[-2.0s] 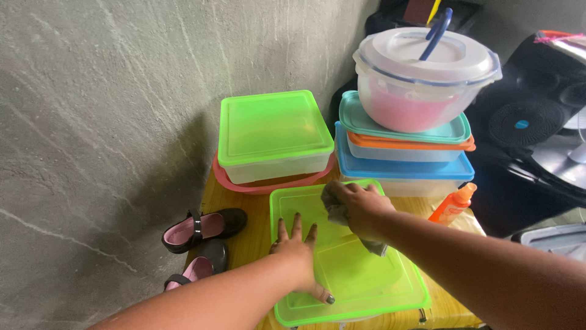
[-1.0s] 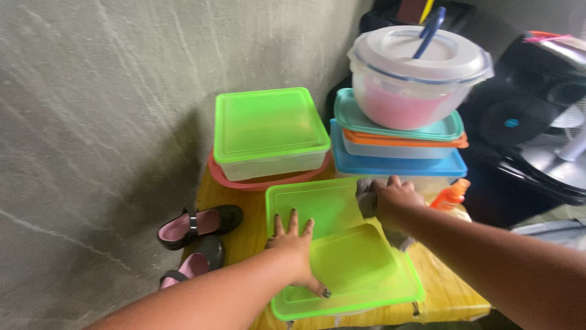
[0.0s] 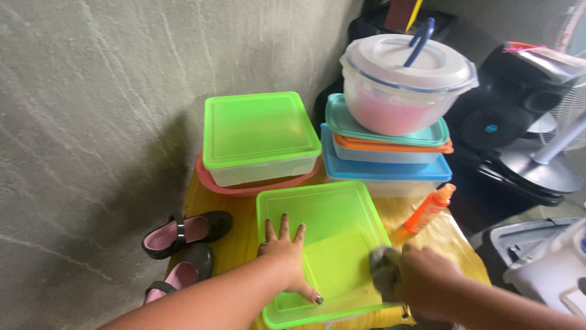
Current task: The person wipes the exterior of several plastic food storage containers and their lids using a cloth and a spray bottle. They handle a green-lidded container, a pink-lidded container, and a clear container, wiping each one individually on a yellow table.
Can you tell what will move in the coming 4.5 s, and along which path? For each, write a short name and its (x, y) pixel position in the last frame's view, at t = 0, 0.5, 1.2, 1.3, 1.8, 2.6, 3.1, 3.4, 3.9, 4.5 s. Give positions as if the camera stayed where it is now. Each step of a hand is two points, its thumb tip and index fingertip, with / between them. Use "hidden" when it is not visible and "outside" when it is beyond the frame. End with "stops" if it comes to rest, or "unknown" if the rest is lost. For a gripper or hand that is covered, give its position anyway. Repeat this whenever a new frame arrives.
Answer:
gray cloth: (386, 273) (387, 266) (392, 260) (399, 255) (399, 244) (319, 219) (305, 189) (353, 200) (288, 210) (329, 247)
left hand: (316, 306)/(300, 223) (316, 306)/(300, 220) (315, 242)/(299, 205) (318, 199)/(316, 197) (415, 306)/(406, 241) (347, 273)/(342, 214) (326, 224)/(320, 187) (355, 246)/(369, 208) (299, 254)/(294, 209) (343, 304)/(354, 253)
right hand: (396, 290)/(401, 270) (397, 275)/(402, 263) (397, 232)/(371, 231) (406, 228)/(372, 228) (395, 223)/(370, 218) (364, 235)/(376, 208) (373, 238)/(386, 209) (374, 245)/(389, 217) (373, 248)/(386, 221) (375, 260)/(390, 224)

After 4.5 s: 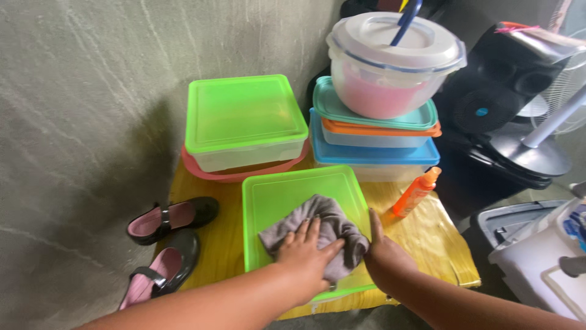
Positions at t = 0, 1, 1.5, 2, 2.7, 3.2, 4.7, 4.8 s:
gray cloth: (316, 234) (321, 223) (277, 250) (311, 190) (293, 180) (335, 182) (314, 254) (307, 256)
left hand: (328, 289)/(341, 239) (364, 280)/(341, 212) (272, 303)/(279, 248) (326, 229)/(331, 190) (315, 206)/(301, 169) (336, 216)/(343, 171) (241, 278)/(237, 242) (242, 263)/(242, 229)
right hand: (362, 247)/(378, 210) (366, 248)/(376, 209) (365, 238)/(377, 211) (366, 241)/(377, 212) (363, 241)/(376, 212) (363, 241)/(376, 214) (334, 227)/(330, 195) (306, 245)/(313, 212)

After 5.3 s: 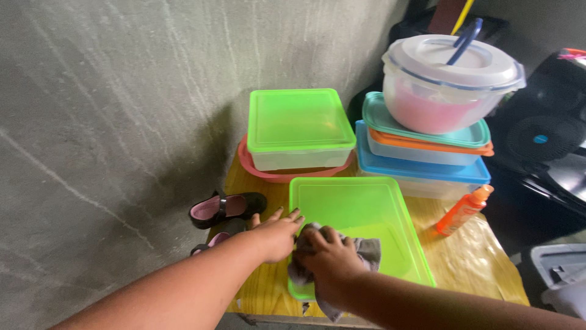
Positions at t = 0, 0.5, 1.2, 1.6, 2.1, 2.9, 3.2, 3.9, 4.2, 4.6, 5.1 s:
gray cloth: (335, 261) (373, 262) (348, 250) (381, 223) (384, 218) (404, 223) (425, 289) (415, 311) (435, 319) (437, 311) (424, 309)
green square plastic lid: (355, 237) (355, 237) (355, 237) (355, 237) (355, 237) (355, 237) (355, 237) (355, 237) (349, 232) (355, 227) (343, 225)
left hand: (287, 240)/(301, 218) (306, 276)/(295, 211) (306, 279)/(295, 208) (309, 279)/(296, 208) (312, 279)/(296, 209) (312, 276)/(297, 209) (313, 277)/(297, 209) (317, 279)/(311, 217) (332, 310)/(348, 245) (333, 296)/(347, 237) (316, 278)/(326, 263)
right hand: (318, 279)/(293, 259) (374, 292)/(354, 267) (320, 262)/(315, 225) (370, 226)/(373, 202) (372, 206)/(381, 186) (401, 217)/(396, 195) (421, 269)/(412, 251) (438, 276)/(419, 284) (434, 275)/(423, 294) (445, 260)/(426, 268) (438, 269)/(421, 276)

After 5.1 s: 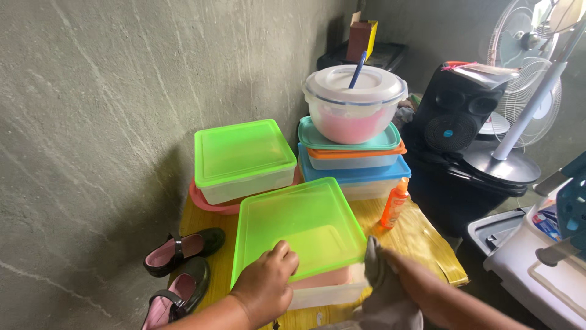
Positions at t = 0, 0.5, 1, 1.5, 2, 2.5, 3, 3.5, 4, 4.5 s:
gray cloth: (385, 293) (382, 310) (382, 294) (393, 162) (368, 173) (375, 200) (392, 216) (404, 208) (346, 147) (405, 205)
green square plastic lid: (297, 233) (296, 220) (260, 165) (316, 210) (326, 243) (309, 240) (298, 235) (297, 217) (317, 241) (332, 152)
left hand: (284, 288)/(290, 272) (282, 287)/(278, 261) (221, 191)/(211, 185) (250, 198)/(257, 189) (287, 206)/(298, 191) (306, 174)/(290, 161) (294, 141)/(288, 164) (275, 110)/(282, 133) (303, 129)/(305, 150) (192, 83)/(225, 98)
right hand: (388, 254)/(378, 265) (374, 302)/(370, 286) (382, 297)/(377, 288) (433, 121)/(415, 110) (350, 155)/(352, 139) (336, 153)/(343, 139) (353, 173)/(355, 160) (377, 166)/(382, 151) (332, 141)/(338, 126) (402, 154)/(384, 153)

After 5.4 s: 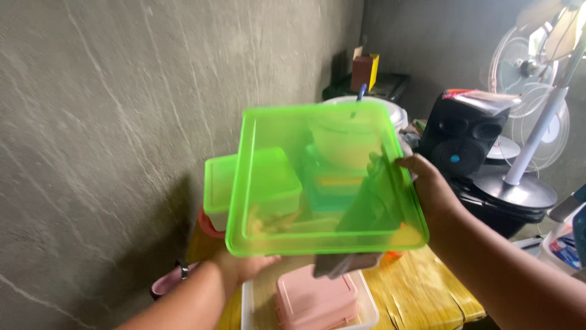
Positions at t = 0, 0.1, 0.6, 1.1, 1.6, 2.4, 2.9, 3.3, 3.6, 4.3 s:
gray cloth: (366, 218) (360, 213) (356, 268) (348, 281) (346, 300) (380, 276) (342, 260) (353, 234) (269, 304) (279, 304)
green square plastic lid: (324, 180) (318, 167) (335, 200) (347, 233) (373, 234) (291, 265) (330, 317) outside (346, 288) (315, 286)
left hand: (256, 199)/(280, 210) (285, 211)/(304, 221) (323, 244)/(353, 248) (276, 252)/(323, 241) (304, 247)/(345, 250) (287, 297)/(293, 263) outside/(333, 306) outside/(336, 318) (309, 324)/(325, 293) (317, 327)/(330, 299)
right hand: (401, 162)/(376, 166) (402, 157)/(378, 155) (428, 221)/(402, 189) (415, 260)/(395, 233) (371, 298)/(343, 293) (394, 267)/(387, 243) (325, 261)/(322, 248) (336, 235)/(338, 223) (292, 320)/(283, 295) (295, 327)/(278, 297)

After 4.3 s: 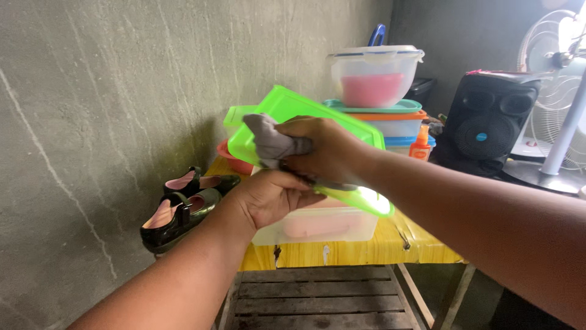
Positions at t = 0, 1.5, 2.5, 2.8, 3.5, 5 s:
gray cloth: (273, 142) (306, 131) (359, 150) (376, 130) (388, 195) hidden
green square plastic lid: (309, 147) (315, 138) (279, 119) (277, 82) (289, 137) (289, 94)
orange spray bottle: (420, 148) (420, 148) (420, 148) (420, 148) (420, 148) (390, 192)
left hand: (309, 186)/(324, 167) (293, 165)/(313, 154) (319, 170)/(321, 170) (307, 163)/(308, 166) (313, 173)/(321, 171) (327, 157)/(331, 147)
right hand: (286, 167)/(273, 138) (309, 154)/(317, 138) (356, 143)/(364, 128) (370, 123)/(387, 111) (383, 185)/(379, 175) (366, 142)/(369, 173)

